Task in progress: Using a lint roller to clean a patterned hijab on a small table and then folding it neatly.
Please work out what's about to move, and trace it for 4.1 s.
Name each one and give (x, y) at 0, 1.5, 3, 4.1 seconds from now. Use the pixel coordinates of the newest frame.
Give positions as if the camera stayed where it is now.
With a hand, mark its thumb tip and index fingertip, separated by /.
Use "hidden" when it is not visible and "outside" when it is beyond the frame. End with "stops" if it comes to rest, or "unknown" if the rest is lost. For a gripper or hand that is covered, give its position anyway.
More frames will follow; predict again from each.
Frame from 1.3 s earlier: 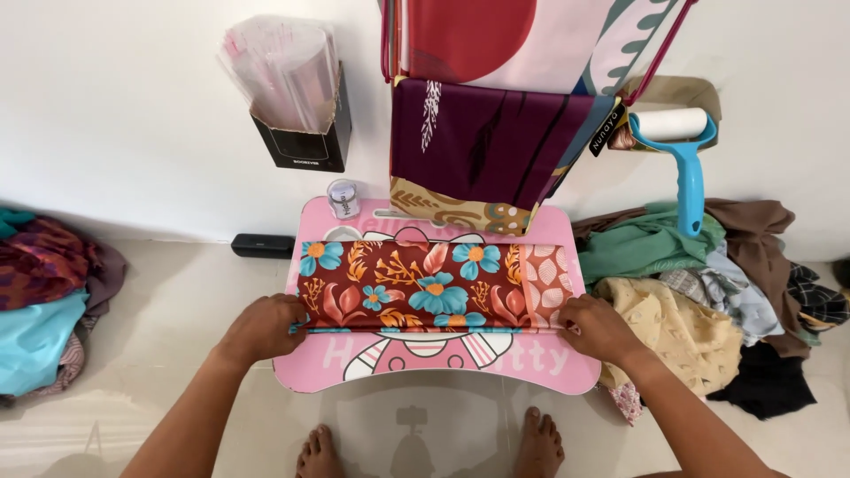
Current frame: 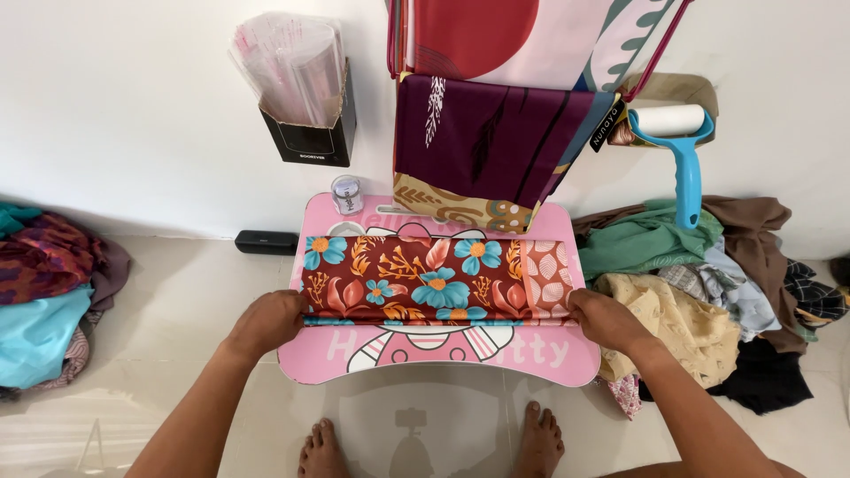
blue lint roller: (680, 146) (680, 146) (680, 146) (720, 132)
left hand: (295, 318)/(301, 316) (337, 318)/(336, 301) (433, 377)/(431, 312) (425, 320)/(429, 312)
right hand: (577, 314)/(575, 316) (546, 319)/(544, 307) (518, 342)/(532, 297) (727, 163)/(752, 148)

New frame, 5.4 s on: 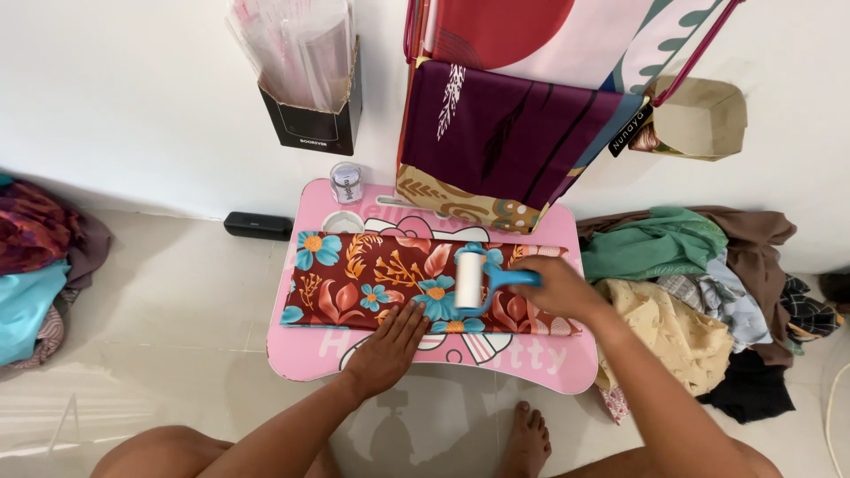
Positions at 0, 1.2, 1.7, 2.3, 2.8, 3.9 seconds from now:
blue lint roller: (494, 279) (584, 270) (516, 311) (476, 266) (384, 298) (341, 244)
left hand: (410, 350)/(424, 316) (409, 349)/(424, 316) (407, 348)/(424, 316) (461, 364)/(477, 326) (464, 372)/(472, 340) (456, 361)/(464, 323)
right hand: (517, 291)/(513, 274) (611, 286)/(605, 266) (544, 324)/(532, 313) (499, 288)/(491, 258) (396, 309)/(384, 287) (351, 250)/(342, 236)

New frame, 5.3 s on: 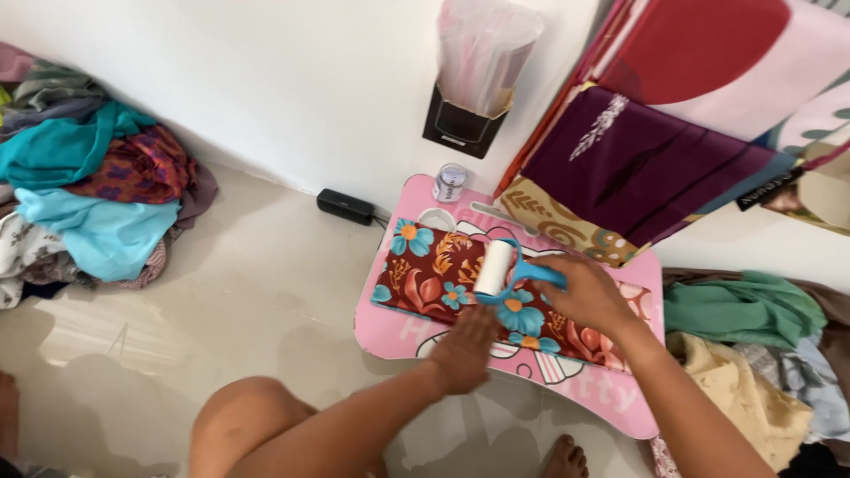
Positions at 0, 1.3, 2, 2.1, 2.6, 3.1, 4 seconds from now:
blue lint roller: (519, 271) (562, 273) (615, 309) (579, 313) (658, 363) (563, 334) (558, 316)
left hand: (487, 380)/(493, 326) (423, 322)/(399, 311) (394, 303)/(393, 287) (395, 305)/(393, 286) (397, 308)/(390, 280) (397, 307)/(389, 281) (439, 317)/(443, 309)
right hand: (539, 288)/(531, 266) (584, 290)/(574, 272) (644, 330)/(635, 310) (604, 332)/(595, 314) (686, 380)/(673, 363) (590, 352)/(577, 337) (585, 336)/(574, 318)

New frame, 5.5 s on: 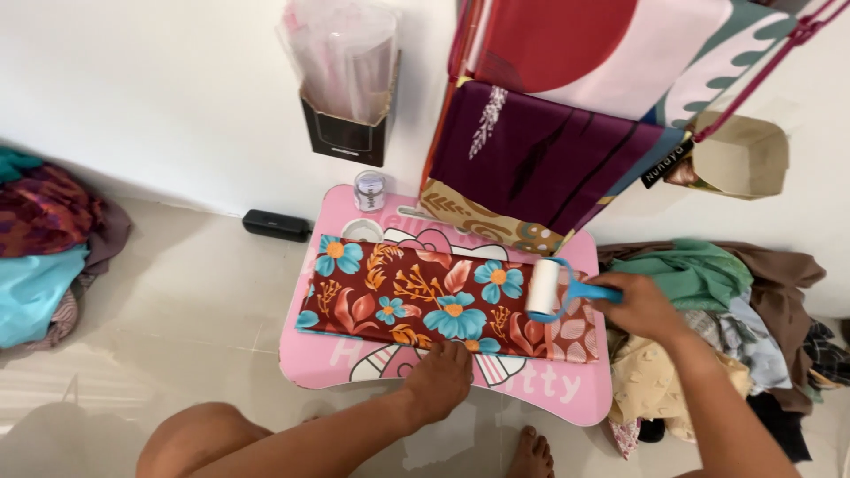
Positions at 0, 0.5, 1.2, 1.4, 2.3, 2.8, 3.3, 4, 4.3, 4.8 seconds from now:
blue lint roller: (572, 289) (423, 261) (398, 298) (363, 296) (406, 267) (353, 248) (495, 266) (496, 305) (536, 328) (625, 310)
left hand: (448, 378)/(454, 354) (453, 390)/(472, 359) (470, 383)/(477, 359) (468, 381)/(476, 355) (445, 389)/(460, 369) (442, 388)/(463, 365) (445, 384)/(460, 368) (410, 362)/(417, 340) (402, 363)/(417, 339) (405, 368)/(419, 337)
right hand: (597, 306)/(589, 286) (443, 272)/(434, 256) (418, 308)/(407, 288) (382, 309)/(372, 290) (427, 281)/(412, 255) (368, 259)/(361, 246) (519, 276)/(505, 255) (518, 320)/(510, 304) (557, 342)/(549, 320) (666, 340)/(652, 312)

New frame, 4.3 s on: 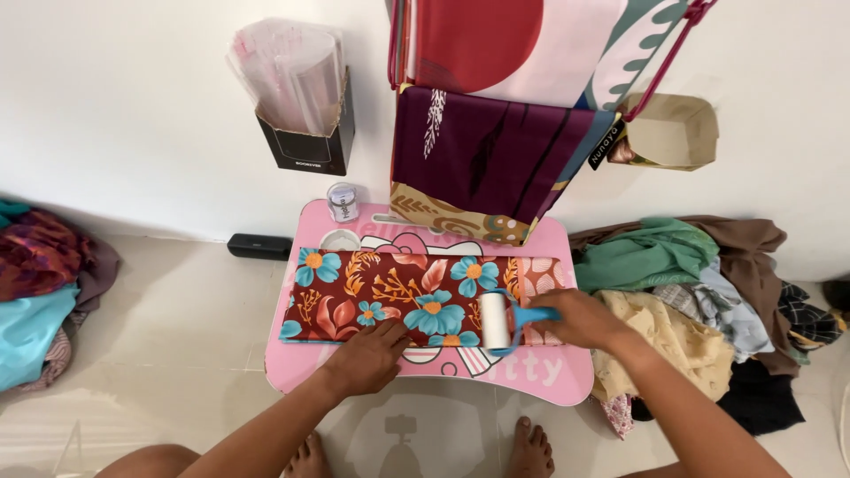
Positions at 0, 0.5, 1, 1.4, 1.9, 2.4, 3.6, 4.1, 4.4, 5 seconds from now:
maroon floral hijab: (425, 299) (425, 299) (425, 299) (425, 299) (425, 299) (436, 299) (431, 336) (431, 340) (431, 331) (415, 315)
blue lint roller: (519, 317) (599, 290) (699, 155) (692, 163) (687, 173) stops
left hand: (392, 363)/(405, 339) (398, 369)/(409, 338) (365, 328)/(372, 315) (348, 326)/(357, 304) (345, 371)/(326, 309) (310, 354)/(312, 327) (294, 392)/(302, 380) (291, 382)/(305, 379) (292, 339)/(299, 329) (286, 277)/(292, 268)
right hand: (538, 327)/(530, 307) (638, 314)/(623, 289) (697, 184)/(714, 174) (691, 188)/(711, 176) (630, 271)/(633, 260) (560, 348)/(551, 335) (530, 395)/(541, 347) (519, 392)/(538, 365) (522, 394)/(542, 368) (558, 364)/(556, 363)

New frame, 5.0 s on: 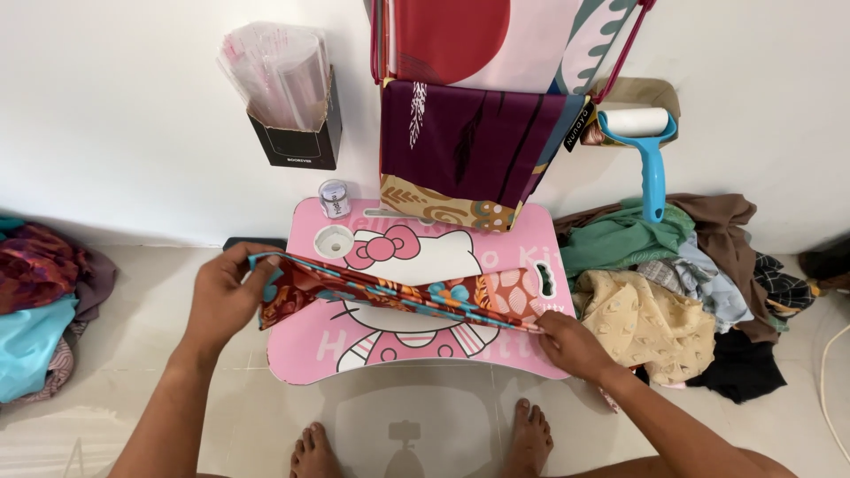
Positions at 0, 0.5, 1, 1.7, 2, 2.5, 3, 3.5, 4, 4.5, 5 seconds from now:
maroon floral hijab: (401, 296) (390, 282) (421, 304) (419, 303) (418, 301) (477, 300) (482, 302) (482, 303) (487, 301) stops
left hand: (273, 264)/(279, 254) (161, 236)/(183, 227) (298, 265)/(295, 269) (298, 299)/(274, 289) (298, 282)/(293, 281) (501, 255)/(496, 243) (494, 256)/(489, 248) (463, 276)/(470, 240) (464, 272)/(469, 233) (458, 264)/(443, 235) (482, 299)/(463, 273)
right hand: (542, 336)/(540, 336) (614, 279)/(606, 261) (533, 253)/(533, 248) (414, 255)/(409, 241) (417, 250)/(410, 240) (485, 247)/(462, 242) (543, 268)/(525, 270) (526, 280)/(533, 261) (542, 277)/(547, 256) (537, 288)/(547, 264) (547, 286)/(543, 263)

